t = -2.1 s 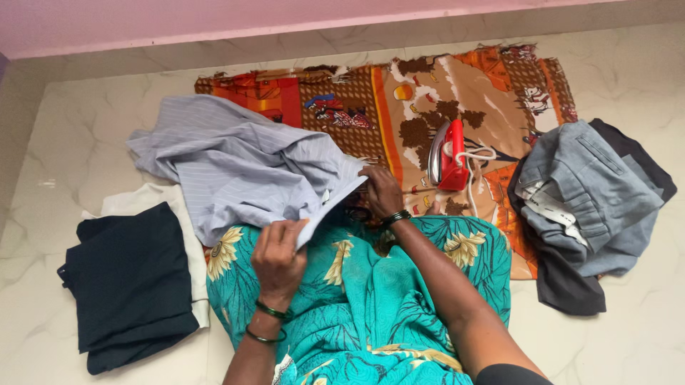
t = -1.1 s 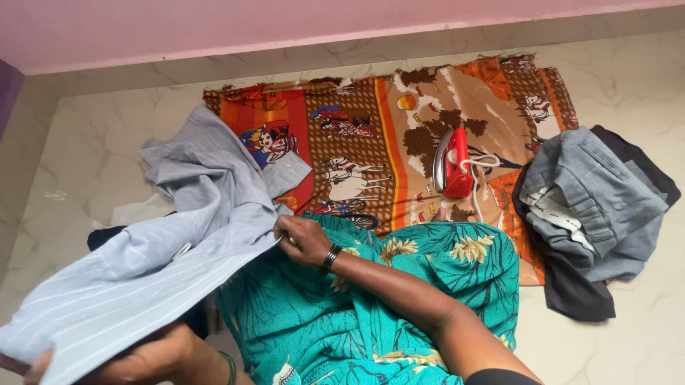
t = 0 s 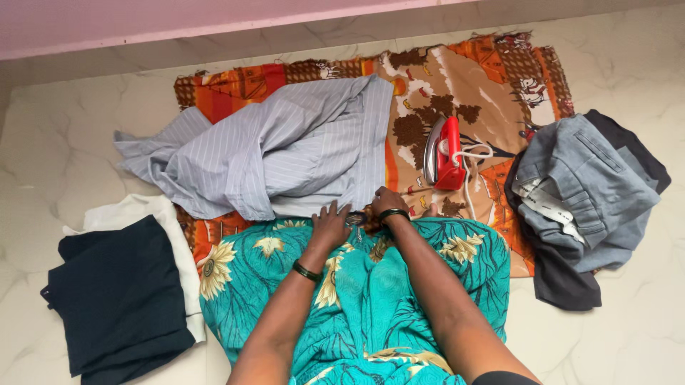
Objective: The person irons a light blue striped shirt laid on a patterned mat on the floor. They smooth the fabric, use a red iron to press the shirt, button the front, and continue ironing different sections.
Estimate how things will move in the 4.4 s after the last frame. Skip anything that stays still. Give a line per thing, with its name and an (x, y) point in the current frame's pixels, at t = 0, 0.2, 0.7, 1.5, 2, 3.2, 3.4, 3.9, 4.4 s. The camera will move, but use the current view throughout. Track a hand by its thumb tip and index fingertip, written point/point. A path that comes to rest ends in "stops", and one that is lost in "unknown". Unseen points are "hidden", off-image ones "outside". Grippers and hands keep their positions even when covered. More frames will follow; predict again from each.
light blue striped shirt: (276, 148) (273, 149) (274, 153) (274, 150) (271, 154) (263, 157) (264, 157) (264, 156) (275, 159)
red iron with white cord: (444, 154) (444, 154) (439, 153) (366, 168) (367, 158) (366, 116) (363, 120) (334, 163) (336, 141)
left hand: (348, 231)/(347, 207) (347, 227)/(348, 206) (348, 227)/(356, 203) (350, 224)/(356, 210) (348, 221)/(354, 212) (350, 227)/(352, 213) (349, 227)/(352, 213) (343, 219)/(341, 203) (354, 219)/(347, 215)
right hand: (375, 198)/(378, 193) (394, 182)/(398, 172) (439, 166)/(458, 147) (383, 180)/(378, 157) (372, 190)/(372, 153) (372, 146)/(374, 107) (374, 150)/(374, 111) (359, 189)/(346, 151) (349, 169)/(345, 131)

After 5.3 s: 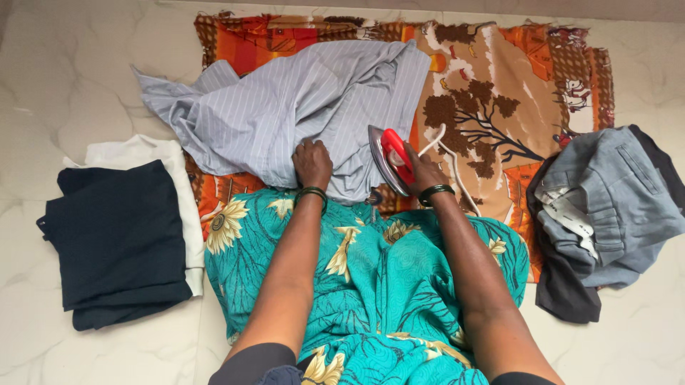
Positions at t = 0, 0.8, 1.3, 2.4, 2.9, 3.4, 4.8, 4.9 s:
light blue striped shirt: (300, 115) (295, 118) (295, 119) (294, 116) (291, 100) outside (294, 106) (292, 105)
red iron with white cord: (393, 160) (396, 176) (397, 172) (450, 160) (450, 160) (450, 160) (437, 159) (435, 160)
left hand: (323, 148)/(320, 147) (344, 161)/(336, 152) (342, 164)/(344, 157) (364, 171)/(364, 163) (287, 126)/(282, 124) outside (264, 152)/(255, 160) (266, 152)/(250, 155)
right hand: (413, 188)/(407, 143) (421, 173)/(412, 161) (426, 174)/(418, 158) (397, 165)/(407, 129) (403, 115)/(402, 108) outside (449, 141)/(453, 134) (447, 138)/(454, 131)

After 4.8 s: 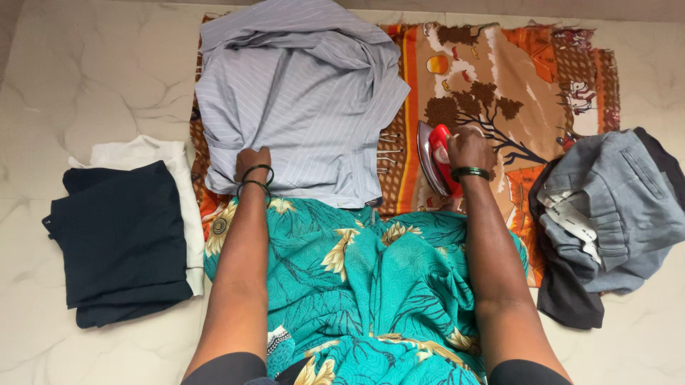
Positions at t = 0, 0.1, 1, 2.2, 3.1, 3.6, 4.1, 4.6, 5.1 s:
light blue striped shirt: (296, 105) (294, 104) (291, 109) (283, 111) (302, 106) (307, 110) (303, 110) (309, 109) (316, 104)
red iron with white cord: (439, 158) (437, 160) (444, 158) (442, 152) (442, 162) (438, 158) (445, 156) (393, 141) (393, 141)
left hand: (266, 150)/(257, 158) (267, 150)/(252, 154) (389, 135)/(388, 124) (374, 120)/(376, 109) (330, 187)/(316, 164) (346, 211)/(346, 206) (351, 200)/(341, 162) (328, 188)/(328, 187) (329, 192)/(329, 191)
right hand: (451, 140)/(455, 134) (449, 137)/(456, 130) (447, 140)/(457, 132) (439, 139)/(447, 126) (445, 138)/(457, 124) (435, 151)/(447, 132) (452, 151)/(459, 132) (403, 148)/(402, 116) (390, 139)/(389, 114)

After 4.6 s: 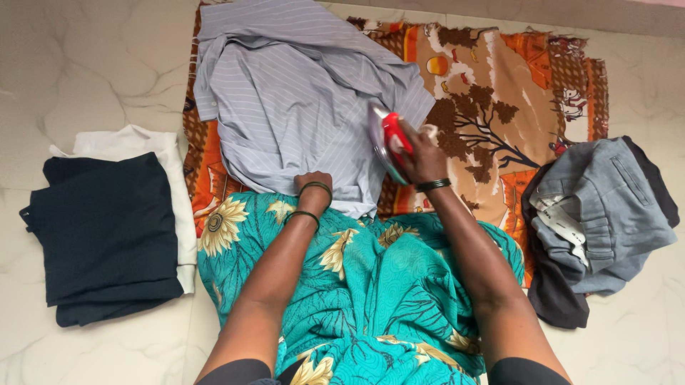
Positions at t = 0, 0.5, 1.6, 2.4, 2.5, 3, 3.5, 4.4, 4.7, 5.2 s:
red iron with white cord: (393, 144) (393, 134) (367, 94) (387, 90) (386, 85) (357, 113) (341, 125) (353, 127) (377, 111) (381, 98)
left hand: (324, 188)/(324, 186) (325, 192)/(326, 191) (345, 204)/(344, 200) (320, 168)/(309, 153) (319, 167)/(307, 153) (305, 154)/(298, 149) (302, 152)/(294, 144) (368, 214)/(363, 206) stops
right hand: (402, 151)/(402, 119) (388, 141)/(388, 116) (387, 114)/(383, 85) (401, 100)/(405, 71) (401, 97)/(403, 68) (391, 129)/(379, 103) (377, 145)/(360, 132) (370, 147)/(363, 128) (401, 123)/(391, 100) (402, 106)/(398, 82)

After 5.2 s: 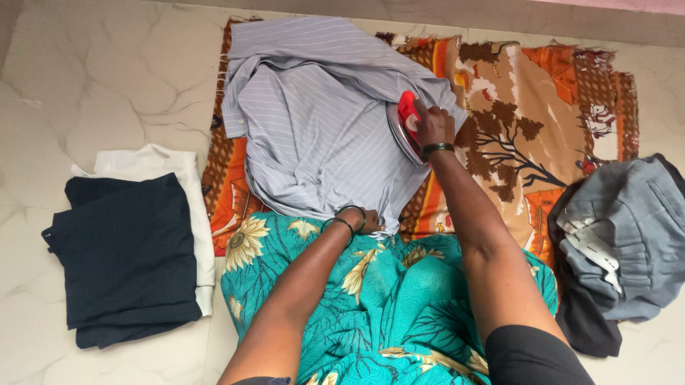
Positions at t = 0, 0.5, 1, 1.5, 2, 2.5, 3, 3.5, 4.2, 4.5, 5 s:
light blue striped shirt: (330, 121) (332, 114) (330, 118) (339, 146) (348, 121) (394, 173) (425, 175) (406, 244) (397, 237) (399, 244) (400, 244)
red iron with white cord: (407, 127) (528, 204) (565, 247) (572, 245) stops
left hand: (384, 230)/(375, 223) (386, 230)/(367, 220) (371, 194)/(372, 188) (354, 204)/(361, 189) (336, 187)/(327, 161) (118, 78)/(124, 81) outside/(161, 4) (186, 114)/(201, 119) (239, 251)/(245, 229) (318, 250)/(316, 227) (303, 237)/(302, 206)
right hand: (419, 123)/(415, 99) (526, 189)/(547, 170) (495, 211)/(511, 184) (377, 188)/(414, 142) (351, 195)/(367, 157) outside (623, 157)/outside (682, 221)/(681, 216) (557, 276)/(558, 263) (510, 256)/(522, 240) (523, 263)/(520, 243)

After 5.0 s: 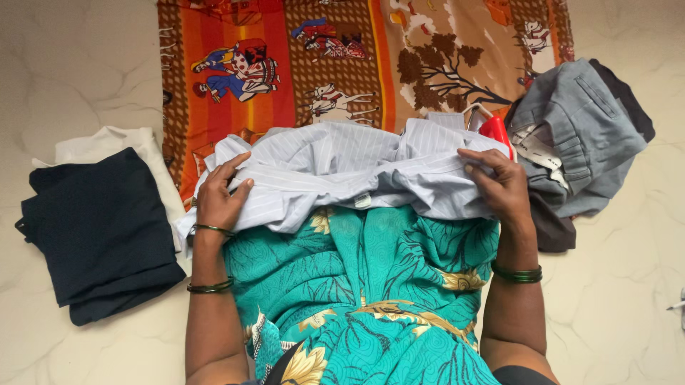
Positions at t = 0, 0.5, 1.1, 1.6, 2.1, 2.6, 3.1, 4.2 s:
light blue striped shirt: (348, 173) (358, 166) (358, 167) (354, 191) (356, 204) (356, 109) (348, 129) (342, 132)
left hand: (253, 183)/(246, 153) (229, 174)/(232, 152) (229, 159)/(215, 135) (254, 250)/(267, 211) (256, 249)/(258, 230) (278, 45)/(268, 49) (356, 166)/(363, 150) (337, 172)/(339, 168)
right hand: (466, 170)/(462, 152) (504, 164)/(508, 139) (517, 180)/(529, 164) (481, 229)/(481, 197) (480, 234)/(477, 219) (468, 49)/(475, 46) (366, 158)/(372, 134) (364, 162)/(365, 160)

